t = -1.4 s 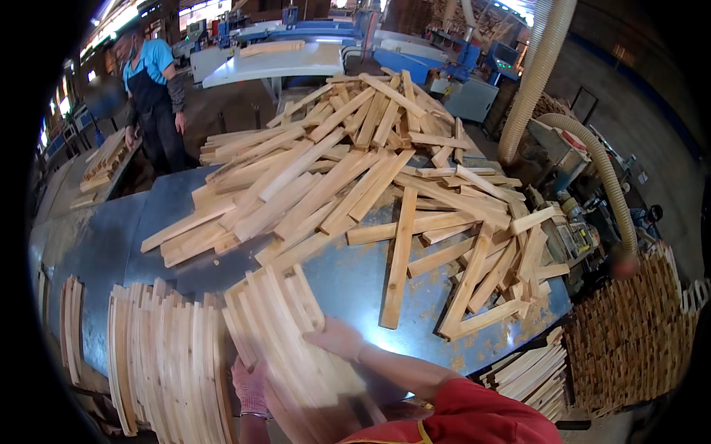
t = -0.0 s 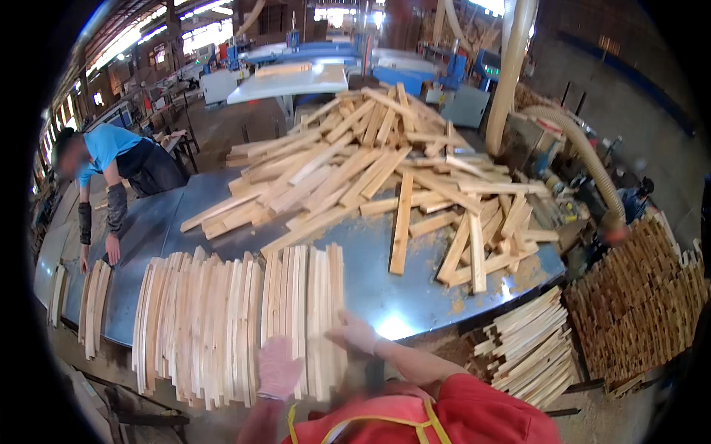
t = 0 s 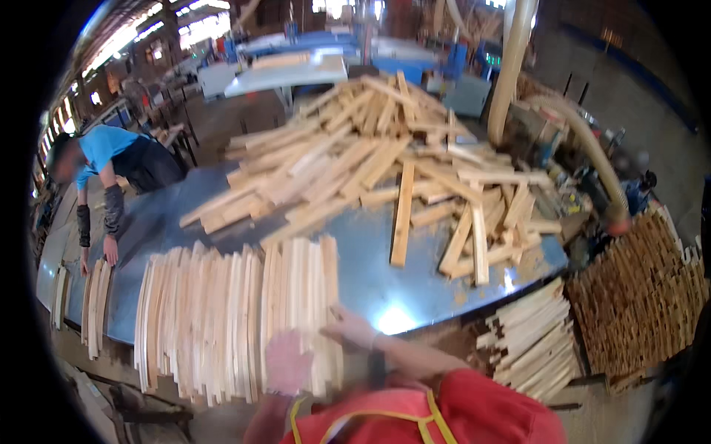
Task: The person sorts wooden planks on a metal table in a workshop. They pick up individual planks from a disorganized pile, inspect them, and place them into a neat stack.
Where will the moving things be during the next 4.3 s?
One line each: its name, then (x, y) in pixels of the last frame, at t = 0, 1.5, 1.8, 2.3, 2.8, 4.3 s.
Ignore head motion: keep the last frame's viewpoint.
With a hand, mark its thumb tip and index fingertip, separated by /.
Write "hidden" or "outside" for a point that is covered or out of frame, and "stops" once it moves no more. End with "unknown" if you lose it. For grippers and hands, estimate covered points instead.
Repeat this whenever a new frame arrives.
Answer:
bundle of pale wooden planks: (300, 316) (297, 295) (270, 303) (183, 301) (183, 305) (182, 311)
light wooden plank: hidden hidden hidden (388, 241) (422, 252) (229, 286)
left hand: (312, 351)/(299, 333) (340, 326)/(333, 306) (318, 334)/(313, 321) (215, 333)/(199, 317) (218, 335)/(205, 314) (237, 308)/(227, 293)
right hand: (334, 324)/(339, 310) (348, 307)/(346, 304) (294, 312)/(306, 321) (190, 307)/(204, 309) (394, 264)/(413, 252) (249, 320)/(254, 309)

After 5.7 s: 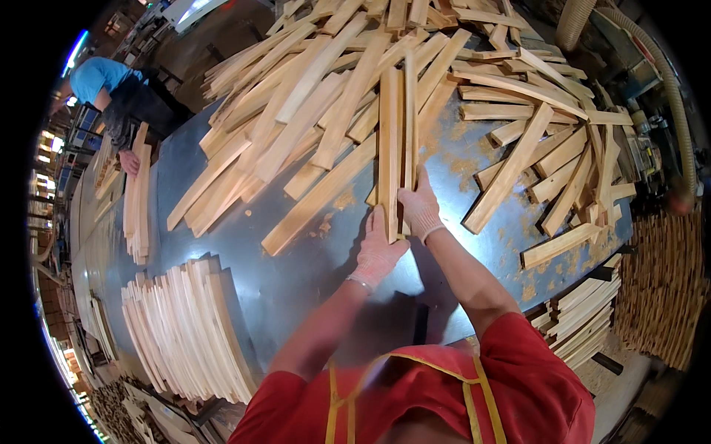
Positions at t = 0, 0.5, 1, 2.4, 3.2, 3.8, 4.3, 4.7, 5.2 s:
bunch of three wooden planks: (397, 150) (267, 309) (244, 330) (249, 319) (234, 328) (233, 334) (233, 334) hidden hidden
tan wooden plank: hidden hidden hidden hidden (477, 220) (356, 280) (255, 328) (253, 343) (253, 343)
long pale wooden plank: (322, 191) (322, 191) (322, 191) (322, 191) (322, 191) (327, 278) (239, 332) stops
flat tan wooden plank: hidden hidden hidden hidden (411, 252) (411, 252) (405, 254) (337, 290) (335, 278)
light wooden plank: hidden hidden hidden hidden hidden (395, 124) (395, 124) (395, 124) (417, 107)
left hand: (402, 244)/(372, 208) (311, 380)/(292, 337) (281, 374)/(264, 360) (282, 358)/(256, 344) (240, 344)/(221, 332) (328, 358)/(331, 340) (271, 370)/(253, 362) (339, 342)/(310, 316) (333, 334)/(315, 310)
right hand: (396, 191)/(417, 167) (310, 340)/(310, 302) (276, 368)/(279, 361) (264, 333)/(257, 307) (465, 228)/(487, 218) (347, 301)/(358, 270) (384, 262)/(397, 237) (353, 327)/(367, 288) (385, 142)/(388, 141)

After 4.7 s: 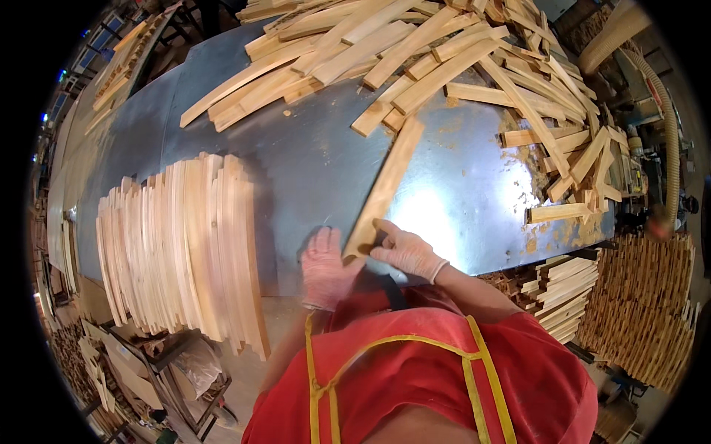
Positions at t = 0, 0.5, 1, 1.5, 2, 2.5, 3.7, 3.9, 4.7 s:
flat tan wooden plank: (384, 189) (373, 186) (311, 202) (248, 246) (249, 248) hidden hidden hidden hidden
light wooden plank: (447, 73) (470, 68) (322, 200) (261, 243) (262, 247) hidden hidden hidden hidden
slim pale wooden plank: (528, 113) (528, 113) (528, 113) (476, 108) (385, 158) (262, 227) (282, 221) (282, 221) hidden
light wooden plank: hidden (430, 111) (430, 111) (430, 111) (430, 111) (384, 175) hidden hidden hidden
pair of wooden planks: hidden hidden hidden (395, 90) (395, 90) (395, 90) (421, 85) (421, 132) (293, 213)
left hand: (352, 264)/(329, 229) (348, 254)/(333, 226) (325, 244)/(323, 235) (291, 262)/(266, 237) (375, 221)/(350, 187) (276, 265)/(253, 242) (377, 140)/(356, 107) (377, 203)/(354, 180) (316, 271)/(291, 248)
right hand: (378, 243)/(392, 211) (433, 89)/(433, 90) (356, 285)/(345, 268) (461, 149)/(476, 125) (422, 152)/(419, 135) (407, 189)/(409, 179) (418, 125)/(430, 108) (429, 143)/(429, 136) (319, 224)/(327, 212)

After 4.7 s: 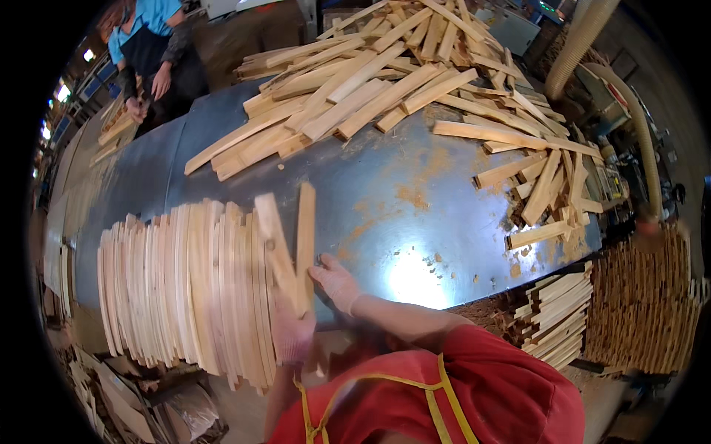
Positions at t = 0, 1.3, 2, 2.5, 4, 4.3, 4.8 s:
pair of wooden planks: (289, 253) (282, 270) (282, 270) (282, 270) hidden hidden hidden
orange-brown plank with bark edge: hidden (440, 203) (363, 234) (338, 207) (401, 90) (454, 30) (454, 30)
pale wooden plank: hidden (430, 200) (414, 214) stops
light wooden plank: (391, 100) (391, 100) (391, 100) (391, 100) (378, 86) (381, 186) (227, 268)
left hand: (311, 308)/(288, 288) (405, 266)/(394, 239) (327, 287)/(321, 276) (332, 285)/(321, 277) (410, 113)/(403, 92) (411, 200)/(409, 189) (245, 324)/(222, 306)
right hand: (313, 267)/(320, 257) (466, 229)/(450, 217) (429, 207)/(421, 179) (380, 120)/(385, 124) (410, 289)/(399, 282) (405, 282)/(392, 275) (434, 244)/(425, 203)

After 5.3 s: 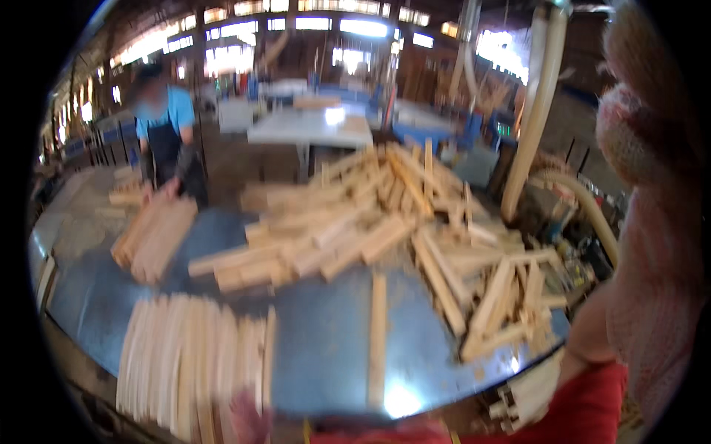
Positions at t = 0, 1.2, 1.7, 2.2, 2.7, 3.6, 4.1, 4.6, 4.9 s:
pale wooden plank: (378, 339) (353, 337) (306, 376) (237, 383) hidden hidden hidden hidden hidden
narrow whitish wooden plank: hidden (452, 303) (367, 357) (358, 358) (356, 355) hidden hidden hidden hidden
whitish wooden plank: hidden (333, 304) (333, 304) (317, 320) (328, 353) (252, 384) hidden hidden hidden
long tan wooden plank: hidden (391, 313) (391, 313) (391, 313) (391, 313) (391, 313) (405, 312) (343, 300) hidden
pale wooden plank: hidden hidden hidden hidden hidden hidden (416, 281) (368, 322) (331, 342)
left hand: (267, 411)/(248, 388) (362, 378)/(347, 366) (310, 428)/(299, 413) (309, 364)/(295, 341) (331, 374)/(330, 365) (312, 399)/(301, 372) (356, 325)/(349, 311) (357, 365)/(340, 353) (343, 382)/(326, 375)
right hand: (596, 170)/(614, 121) (458, 323)/(468, 307) (368, 347)/(378, 337) (356, 347)/(360, 340) (355, 344)/(354, 340) (439, 315)/(450, 304) (433, 314)/(432, 309) (371, 375)/(368, 371) (327, 410)/(323, 404)

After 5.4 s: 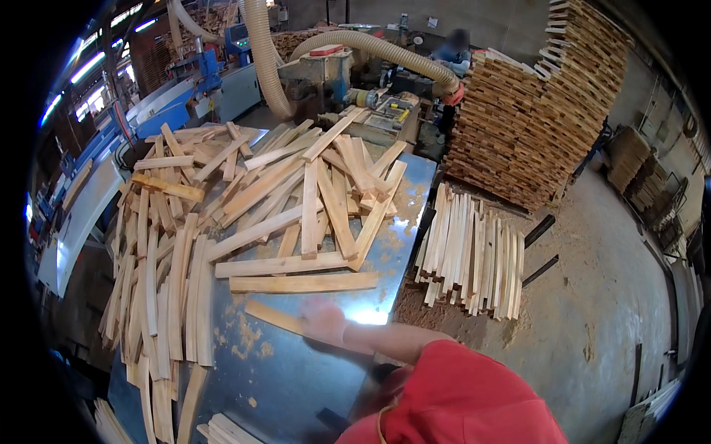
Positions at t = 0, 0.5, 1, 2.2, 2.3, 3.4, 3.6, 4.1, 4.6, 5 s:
golden wooden plank: (302, 325) (269, 362) (266, 386) outside outside hidden hidden hidden hidden hidden
tan plank with brown edge: (303, 283) (303, 283) (292, 283) (288, 347) (277, 360) outside outside outside hidden hidden
pale plank with a knot: (282, 265) (282, 265) (277, 270) (279, 343) (270, 351) (299, 409) outside outside hidden hidden
two light wooden planks: hidden hidden hidden hidden hidden hidden hidden (250, 357) (247, 260) (255, 331)
left hand: (276, 436)/(250, 437) (294, 385)/(267, 388) (286, 405)/(275, 413) (321, 436)/(291, 434) (322, 413)/(298, 409) outside outside (300, 408)/(295, 406) (271, 299)/(245, 291) (311, 376)/(303, 368)
right hand: (304, 325)/(305, 315) (318, 393)/(306, 387) (307, 287)/(298, 264) (303, 365)/(297, 337) (298, 380)/(291, 357) (311, 410)/(300, 399) outside/(301, 440) (333, 397)/(321, 392) (283, 304)/(282, 302) (294, 357)/(291, 357)

